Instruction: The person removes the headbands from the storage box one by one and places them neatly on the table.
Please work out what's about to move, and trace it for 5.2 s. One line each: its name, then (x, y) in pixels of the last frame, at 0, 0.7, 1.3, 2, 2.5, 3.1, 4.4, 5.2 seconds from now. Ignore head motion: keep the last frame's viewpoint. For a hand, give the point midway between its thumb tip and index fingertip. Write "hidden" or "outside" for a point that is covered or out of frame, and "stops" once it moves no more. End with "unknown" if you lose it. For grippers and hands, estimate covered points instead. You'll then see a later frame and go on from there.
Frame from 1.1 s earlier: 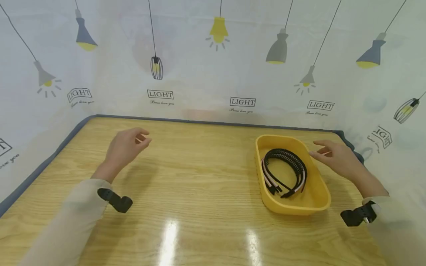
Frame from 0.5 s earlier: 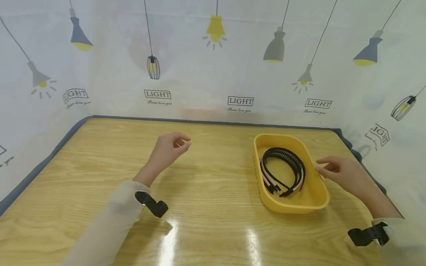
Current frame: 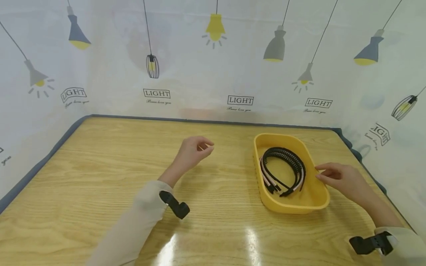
left hand: (215, 146) (244, 148) (259, 150) (267, 149) (269, 150) stops

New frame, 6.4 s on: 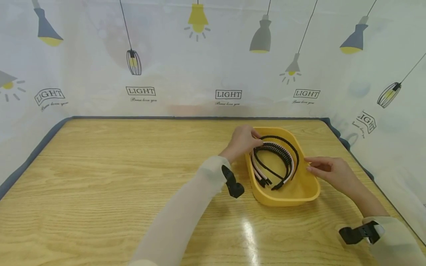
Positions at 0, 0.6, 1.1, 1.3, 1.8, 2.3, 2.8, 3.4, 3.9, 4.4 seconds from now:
thin black headband: (276, 157) (265, 149) (251, 145) (243, 144) (219, 144) (203, 147) (185, 150) (163, 151) (155, 151) (142, 152)
left hand: (260, 140) (250, 131) (237, 128) (230, 127) (208, 128) (193, 130) (175, 133) (155, 136) (146, 136) (134, 137)

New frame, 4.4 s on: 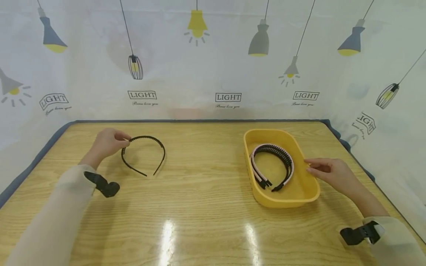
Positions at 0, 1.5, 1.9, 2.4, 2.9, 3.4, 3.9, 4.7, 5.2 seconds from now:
thin black headband: (143, 155) (126, 157) stops
left hand: (136, 140) (122, 143) (122, 144) (123, 144) (122, 140) (132, 133) (154, 132) (182, 139) (198, 144)

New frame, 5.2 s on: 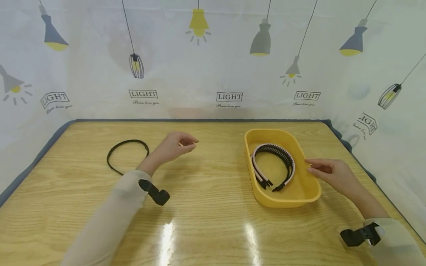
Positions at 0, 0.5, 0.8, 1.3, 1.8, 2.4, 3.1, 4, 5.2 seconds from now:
left hand: (199, 144) (210, 147) (218, 149) (232, 151) (248, 152) (259, 150) (263, 146) (264, 139) (266, 143)

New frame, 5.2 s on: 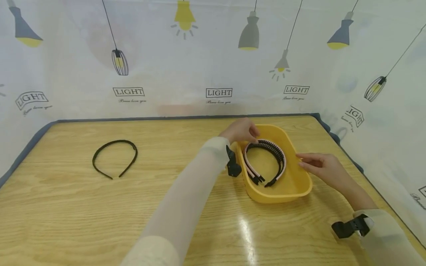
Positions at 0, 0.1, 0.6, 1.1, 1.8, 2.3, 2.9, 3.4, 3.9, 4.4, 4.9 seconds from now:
pink headband with black tips: (265, 162) (265, 162) (265, 161) (264, 161) (264, 159) (266, 155) (266, 150) (258, 147) (245, 145) (229, 143) (213, 143)
left hand: (257, 138) (257, 139) (257, 141) (257, 140) (259, 137) (257, 134) (256, 130) (249, 126) (238, 124) (223, 123) (207, 124)

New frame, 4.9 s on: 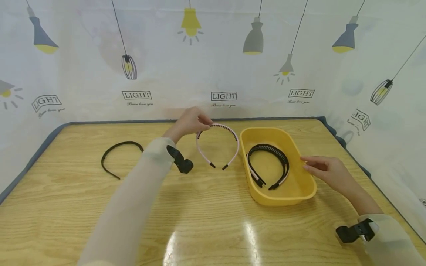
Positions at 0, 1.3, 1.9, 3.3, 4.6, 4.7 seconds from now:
pink headband with black tips: (218, 146) (173, 153) (165, 155) stops
left hand: (212, 127) (171, 135) (164, 137) (163, 141) (184, 127) (189, 128)

